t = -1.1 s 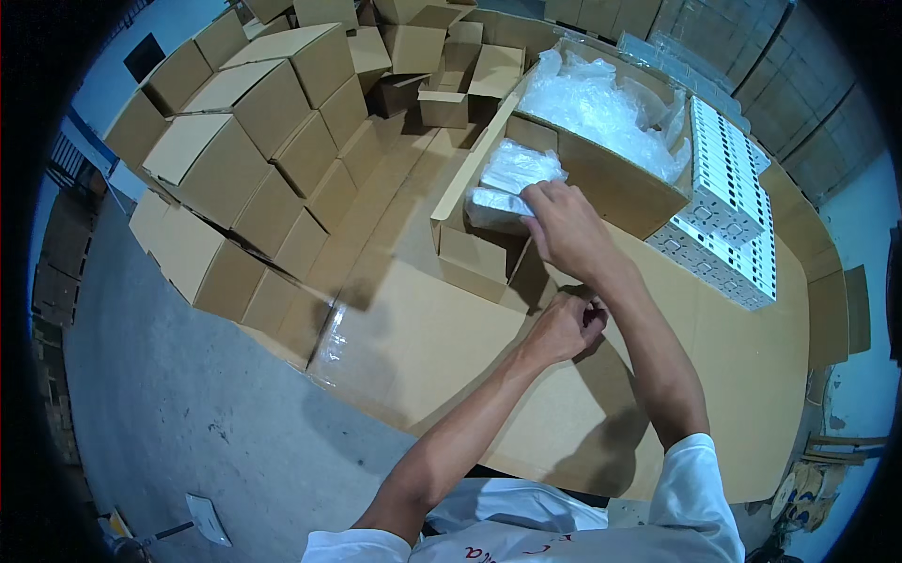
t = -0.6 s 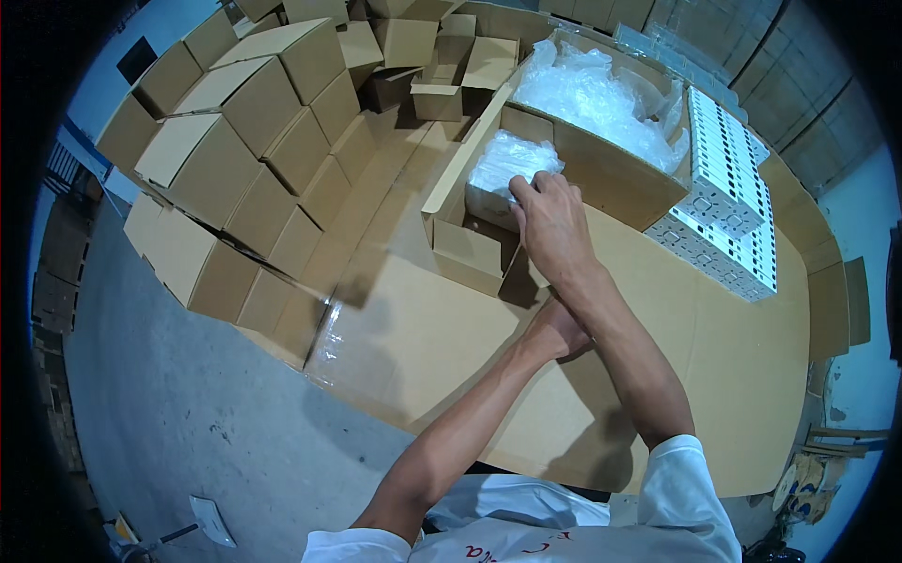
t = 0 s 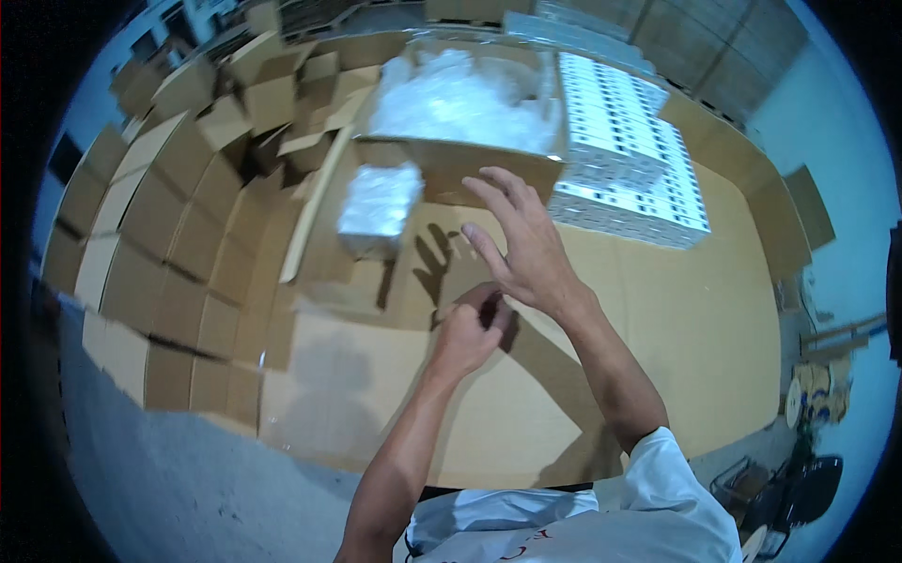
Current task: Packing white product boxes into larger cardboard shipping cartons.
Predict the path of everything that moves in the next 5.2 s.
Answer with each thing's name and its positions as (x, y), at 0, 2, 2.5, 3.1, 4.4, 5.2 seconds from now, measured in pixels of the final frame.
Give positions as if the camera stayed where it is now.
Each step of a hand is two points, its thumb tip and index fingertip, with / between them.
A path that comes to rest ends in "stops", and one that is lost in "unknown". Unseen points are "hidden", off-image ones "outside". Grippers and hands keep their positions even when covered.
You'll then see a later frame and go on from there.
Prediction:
white product box with logo: hidden (711, 171) (577, 295) (540, 269) stops
left hand: (500, 307)/(500, 290) (561, 271)/(557, 259) (543, 298)/(544, 288) (525, 286)/(513, 257) (505, 302)/(508, 258) (585, 115)/(564, 88)
right hand: (473, 230)/(473, 182) (726, 183)/(730, 168) (603, 316)/(606, 295) (574, 308)/(578, 290) (571, 299)/(579, 290) (589, 287)/(603, 260)

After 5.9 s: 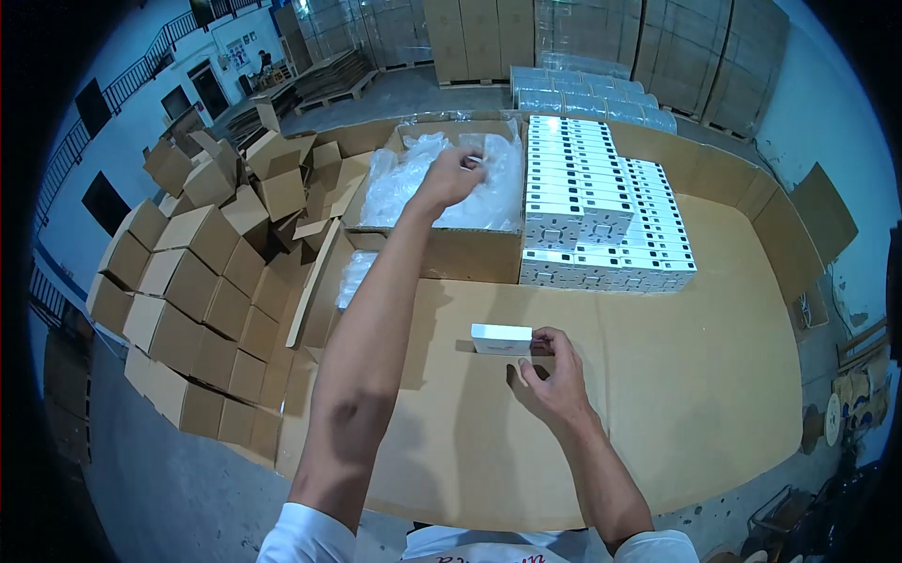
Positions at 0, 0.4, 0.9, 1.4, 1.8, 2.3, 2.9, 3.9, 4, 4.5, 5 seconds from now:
clear plastic bag: (488, 176) (486, 234) (497, 389) (505, 412) (503, 396) (495, 395) (507, 423) (506, 436) (508, 436) (494, 415) (483, 404)
left hand: (484, 174)/(483, 160) (455, 240)/(450, 211) (464, 389)/(462, 358) (469, 413)/(466, 375) (478, 398)/(474, 367) (480, 398)/(476, 369) (499, 409)/(500, 376) (480, 391)/(484, 381) (481, 393)/(485, 382) (485, 437)/(472, 385) (473, 427)/(464, 389)
right hand: (523, 363)/(537, 335) (539, 376)/(563, 341) (521, 396)/(531, 381) (528, 410)/(532, 401) (522, 402)/(525, 387) (516, 389)/(515, 374) (523, 400)/(521, 394) (523, 396)/(523, 397) (520, 400)/(521, 401) (516, 405)/(518, 405) (537, 362)/(532, 344)

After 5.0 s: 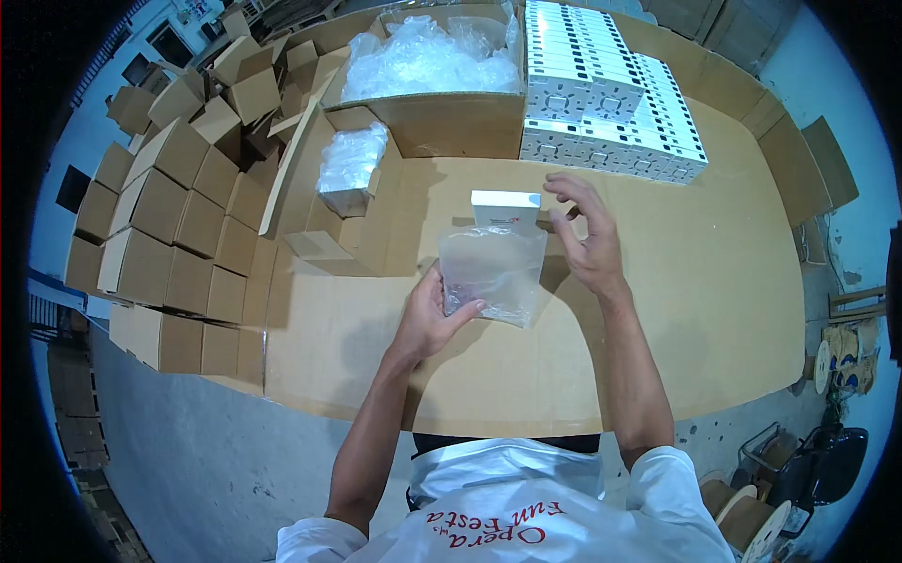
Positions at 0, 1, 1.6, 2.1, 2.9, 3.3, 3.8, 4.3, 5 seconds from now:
white product box with logo: (505, 210) (529, 189) (523, 211) (527, 223) (509, 253) (499, 251) (500, 256) (508, 267) (506, 240)
clear plastic bag: (492, 273) (500, 276) (495, 275) (495, 278) (506, 294) (511, 273) (507, 254) (514, 258) (508, 239)
left hand: (480, 304)/(466, 257) (484, 304)/(476, 264) (482, 303)/(473, 264) (483, 303)/(472, 264) (481, 276)/(488, 261) (498, 264)/(500, 248) (494, 240)/(494, 228) (481, 230)/(499, 230) (487, 240)/(493, 225)
right hand: (558, 212)/(551, 187) (567, 210)/(573, 201) (566, 218)/(574, 206) (568, 224)/(577, 211) (545, 238)/(553, 230) (550, 231)/(550, 223) (534, 239)/(526, 238) (544, 229)/(532, 229) (533, 242)/(524, 227)

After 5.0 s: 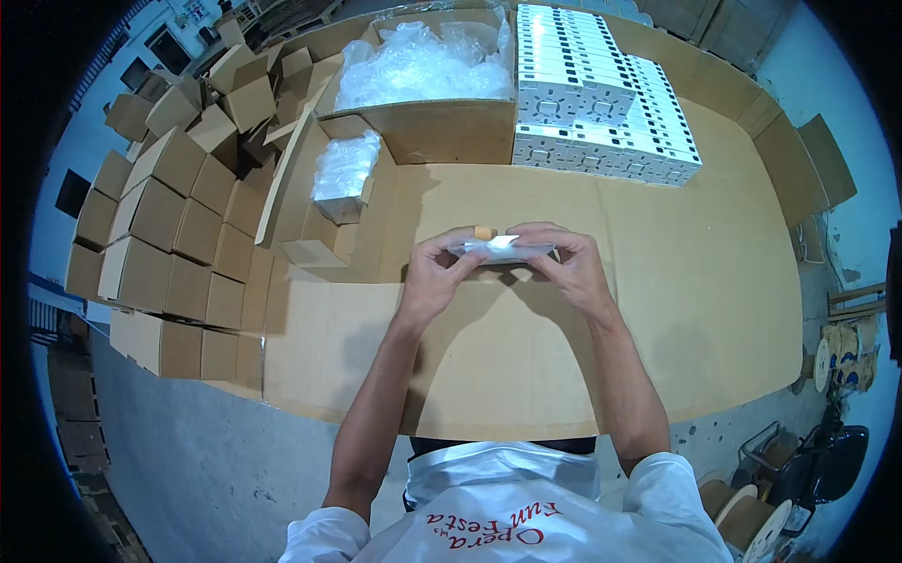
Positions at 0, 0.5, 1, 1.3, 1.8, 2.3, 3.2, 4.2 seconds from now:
white product box with logo: (500, 252) (495, 282) (496, 287) (502, 276) (499, 258) (510, 256) (377, 211) (327, 232)
clear plastic bag: (500, 252) (495, 289) (496, 289) (502, 273) (499, 255) (509, 256) (370, 212) (323, 234)
left hand: (480, 254)/(487, 238) (469, 325)/(484, 312) (469, 302)/(477, 294) (465, 265)/(476, 269) (463, 234)/(476, 246) (481, 266)/(483, 241) (447, 290)/(442, 271) (458, 290)/(458, 273)
right hand: (524, 255)/(515, 241) (523, 325)/(506, 312) (524, 310)/(514, 299) (523, 270)/(515, 259) (524, 265)/(515, 246) (527, 266)/(525, 246) (355, 224)/(352, 215) (317, 230)/(311, 218)

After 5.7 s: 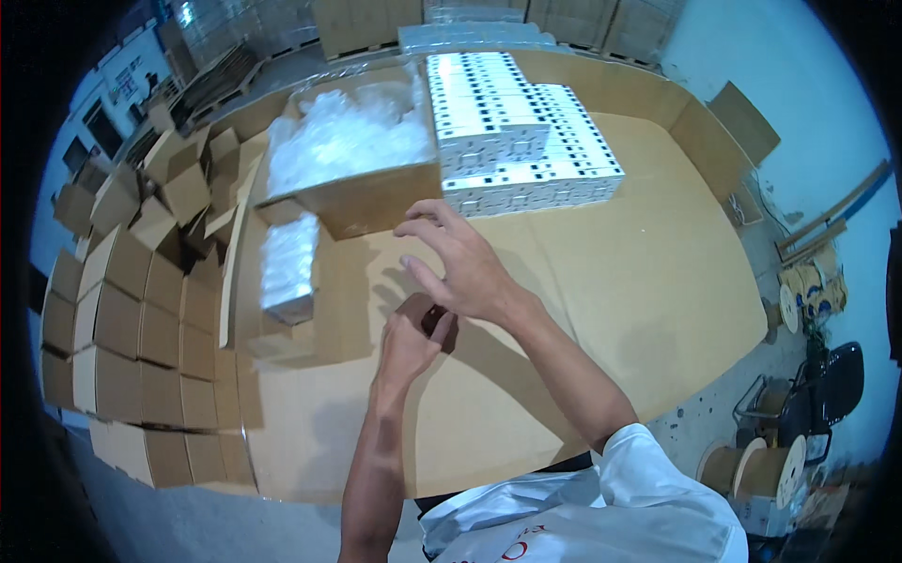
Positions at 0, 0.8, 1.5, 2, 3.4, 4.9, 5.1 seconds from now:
white product box with logo: (523, 142) (523, 142) (532, 146) (516, 187) (456, 265) stops
left hand: (446, 321)/(444, 307) (463, 297)/(463, 283) (459, 306)/(459, 293) (446, 302)/(436, 280) (441, 286)/(427, 260) (316, 90)/(311, 76) (319, 97)/(321, 83)
right hand: (409, 264)/(402, 232) (558, 125)/(552, 102) (557, 148)/(552, 124) (535, 196)/(534, 172) (487, 277)/(487, 257) (474, 276)/(484, 236) (471, 270)/(480, 230)

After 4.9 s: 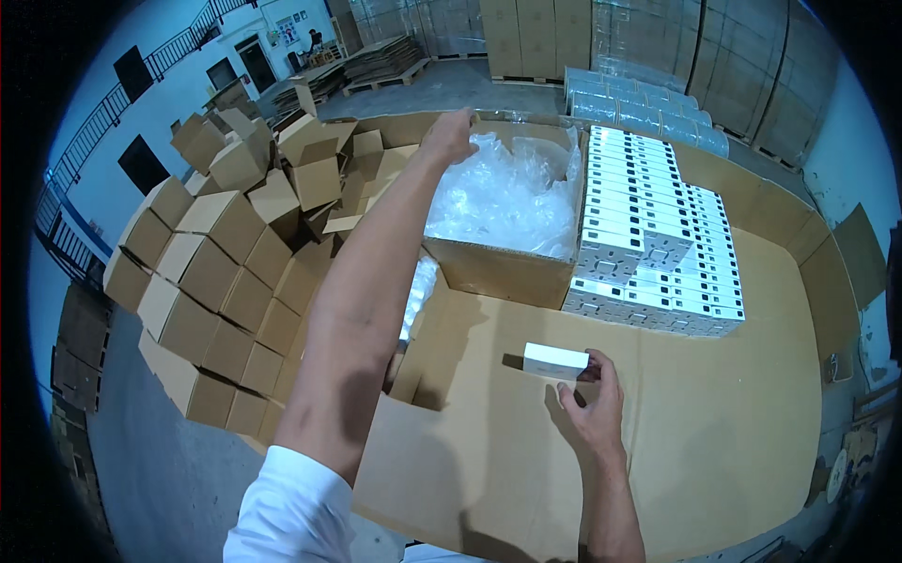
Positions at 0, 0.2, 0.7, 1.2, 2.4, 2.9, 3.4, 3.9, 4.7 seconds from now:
clear plastic bag: (482, 146) (486, 145) (452, 129) (495, 455) (508, 479) (514, 481) (521, 469) stops
left hand: (472, 138)/(470, 121) (474, 143)/(479, 129) (440, 121)/(430, 114) (463, 444)/(472, 428) (482, 469)/(480, 456) (498, 482)/(496, 456) (492, 471)/(480, 444) (511, 470)/(501, 441) (492, 449)/(487, 431)
right hand: (563, 389)/(587, 355) (563, 382)/(587, 347) (563, 400)/(591, 365) (521, 478)/(531, 452) (540, 479)/(539, 478) (536, 463)/(534, 452) (524, 472)/(533, 462) (502, 494)/(515, 464) (538, 469)/(555, 449)

